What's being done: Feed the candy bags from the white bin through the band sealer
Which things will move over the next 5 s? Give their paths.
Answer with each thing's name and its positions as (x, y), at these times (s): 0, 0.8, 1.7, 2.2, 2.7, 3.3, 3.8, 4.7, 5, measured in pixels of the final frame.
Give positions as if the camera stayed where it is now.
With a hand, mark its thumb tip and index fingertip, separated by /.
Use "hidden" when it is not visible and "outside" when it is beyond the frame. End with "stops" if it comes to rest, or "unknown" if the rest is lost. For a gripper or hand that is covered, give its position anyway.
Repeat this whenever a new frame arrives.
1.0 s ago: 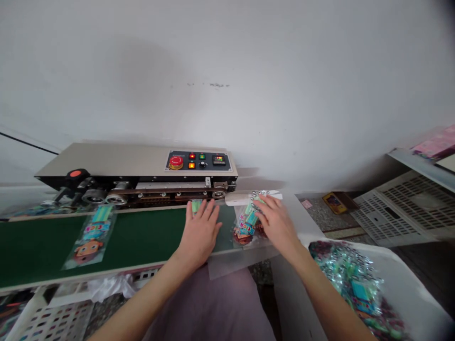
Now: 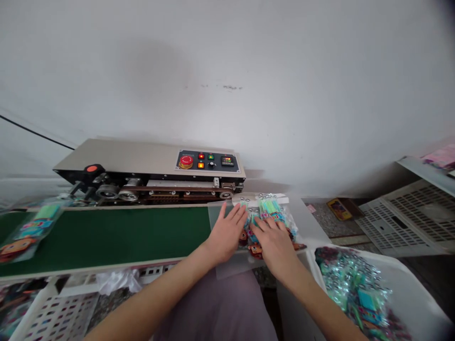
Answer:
candy bag with cartoon figure: (240, 225) (173, 226) (173, 226) hidden hidden hidden hidden hidden hidden
candy bag with cartoon figure: (255, 230) (249, 227) (232, 219) (173, 219) (173, 219) hidden hidden hidden hidden
candy bag with cartoon figure: hidden (267, 216) (267, 216) (266, 216) (250, 223) (228, 223) (159, 225) hidden hidden
candy bag with cartoon figure: hidden hidden hidden hidden hidden (251, 219) (253, 220) (240, 221) (220, 220)
left hand: (238, 233)/(248, 216) (249, 246)/(256, 231) (228, 227)/(234, 216) (237, 235)/(241, 225) (241, 226)/(245, 216) (232, 231)/(233, 215) (244, 231)/(248, 216) (246, 230)/(249, 215) (233, 227)/(231, 211)
right hand: (261, 234)/(251, 227) (256, 246)/(251, 233) (238, 229)/(232, 228) (270, 220)/(275, 207) (261, 221)/(260, 210) (261, 230)/(253, 215) (261, 225)/(262, 215) (253, 232)/(249, 217) (245, 230)/(241, 214)

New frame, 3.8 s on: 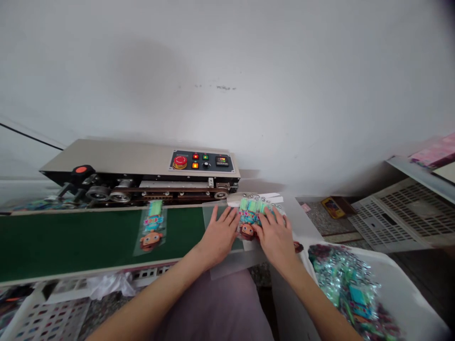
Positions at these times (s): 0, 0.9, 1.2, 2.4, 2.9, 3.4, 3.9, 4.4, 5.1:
candy bag with cartoon figure: (246, 220) (234, 221) (214, 221) (8, 232) hidden hidden hidden hidden hidden
candy bag with cartoon figure: hidden (248, 222) (242, 222) (160, 228) (160, 228) hidden hidden hidden hidden
candy bag with cartoon figure: hidden hidden hidden (238, 220) (190, 223) (190, 223) (190, 223) hidden hidden
candy bag with cartoon figure: hidden hidden hidden (248, 218) (234, 221) (199, 222) (109, 234) (109, 234) hidden
candy bag with cartoon figure: hidden hidden hidden (261, 217) (257, 218) (232, 224) (234, 224) (232, 222) (193, 223)
candy bag with cartoon figure: hidden hidden hidden hidden hidden (279, 225) (279, 225) (279, 225) (252, 223)
left hand: (238, 230)/(242, 216) (240, 229)/(243, 214) (228, 227)/(225, 211) (244, 232)/(244, 213) (235, 228)/(234, 212) (223, 224)/(223, 211) (241, 235)/(243, 215) (241, 234)/(242, 214) (230, 224)/(226, 209)
right hand: (255, 224)/(257, 214) (248, 232)/(243, 216) (239, 230)/(235, 214) (250, 223)/(247, 211) (257, 220)/(257, 206) (243, 225)/(240, 210) (256, 214)/(248, 208) (254, 209)/(243, 199) (251, 223)/(255, 217)

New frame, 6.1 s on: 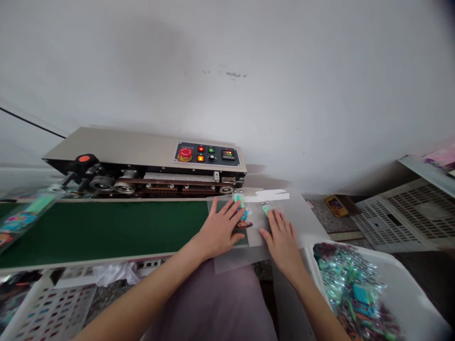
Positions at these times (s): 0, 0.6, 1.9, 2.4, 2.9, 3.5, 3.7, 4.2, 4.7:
candy bag with cartoon figure: (242, 212) (176, 214) hidden hidden hidden hidden hidden hidden hidden
candy bag with cartoon figure: (274, 220) (254, 220) (159, 238) hidden hidden hidden hidden hidden hidden
bunch of candy bags: hidden hidden (354, 297) (350, 296) (349, 298) (348, 297) (350, 304) (354, 307) (406, 325)
left hand: (245, 235)/(246, 211) (174, 265)/(194, 241) outside outside outside outside outside outside (370, 329)/(369, 299)
right hand: (263, 228)/(268, 212) (257, 229)/(252, 213) (363, 332)/(364, 319) (371, 293)/(373, 280) (364, 289)/(361, 279) (354, 288)/(361, 277) (359, 296)/(359, 286) (357, 293)/(359, 285) (421, 323)/(417, 308)

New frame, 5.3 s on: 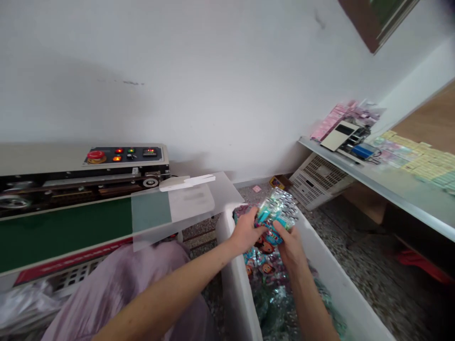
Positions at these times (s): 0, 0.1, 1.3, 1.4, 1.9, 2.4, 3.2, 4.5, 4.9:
bunch of candy bags: (273, 222) (259, 214) (180, 196) (180, 196) (171, 194) (164, 189) (164, 185) (170, 184) (155, 183)
candy bag with cartoon figure: hidden hidden hidden hidden (153, 205) (138, 206) outside hidden hidden
candy bag with cartoon figure: hidden hidden hidden hidden hidden (164, 204) (114, 210) hidden hidden
candy bag with cartoon figure: hidden hidden hidden hidden hidden hidden (171, 204) outside outside
candy bag with cartoon figure: hidden hidden hidden hidden hidden hidden hidden (159, 205) (99, 216)
left hand: (266, 231)/(264, 219) (252, 219)/(251, 213) (175, 200)/(174, 192) (172, 200)/(169, 189) (163, 208)/(171, 195) (151, 210)/(155, 198) (148, 208)/(156, 199) (165, 216)/(171, 203) (159, 209)/(165, 201)
right hand: (273, 221)/(275, 215) (259, 218)/(263, 207) (193, 191)/(204, 181) (195, 190)/(208, 179) (178, 204)/(175, 198) (163, 202)/(162, 194) (165, 200)/(172, 188) (186, 203)/(192, 190) (176, 193)/(178, 188)

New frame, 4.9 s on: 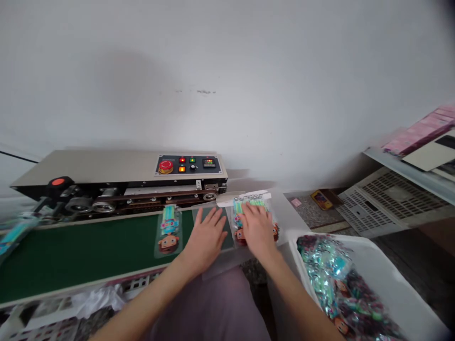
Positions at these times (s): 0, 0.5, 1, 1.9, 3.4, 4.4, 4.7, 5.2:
candy bag with cartoon figure: (241, 222) (243, 223) (254, 231) (235, 229) (219, 225) (186, 264) (161, 282) (169, 310)
candy bag with cartoon figure: hidden hidden (241, 224) (208, 263) (233, 255) (231, 221) (226, 220) (177, 232)
left hand: (225, 230)/(226, 219) (228, 218)/(232, 206) (237, 204)/(232, 201) (195, 238)/(194, 242) (209, 218)/(214, 217) (190, 259)/(187, 257) (169, 281)/(167, 277) (177, 273)/(175, 291)
right hand: (240, 212)/(238, 205) (244, 202)/(247, 200) (255, 205)/(257, 204) (236, 198)/(233, 199) (234, 221)/(237, 226) (231, 198)/(227, 196) (222, 231)/(221, 216) (200, 229)/(191, 223)

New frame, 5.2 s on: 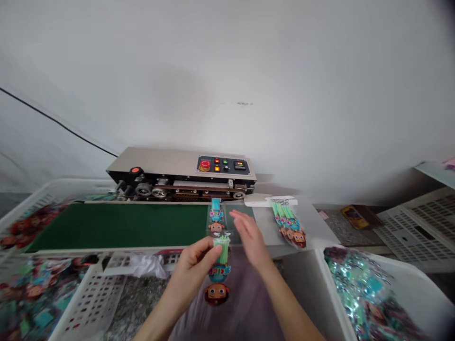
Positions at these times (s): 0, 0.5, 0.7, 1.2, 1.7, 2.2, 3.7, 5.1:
candy bag with cartoon figure: (219, 270) (241, 269) (253, 282) (254, 217) (249, 218) (205, 217) hidden hidden
candy bag with cartoon figure: hidden hidden hidden hidden hidden (259, 215) (143, 217) hidden
candy bag with cartoon figure: hidden hidden hidden hidden hidden hidden (257, 229) (252, 218)
left hand: (225, 245)/(221, 260) (245, 244)/(242, 250) (249, 238)/(248, 246) (262, 228)/(261, 213) (253, 225)/(254, 211) (246, 221)/(249, 211) (253, 211)/(250, 199) (264, 233)/(260, 216)
right hand: (235, 218)/(226, 213) (248, 239)/(246, 247) (257, 237)/(257, 245) (257, 196)/(253, 196) (282, 224)/(285, 212) (259, 217)/(262, 205) (261, 204)/(259, 207) (271, 206)/(267, 201)

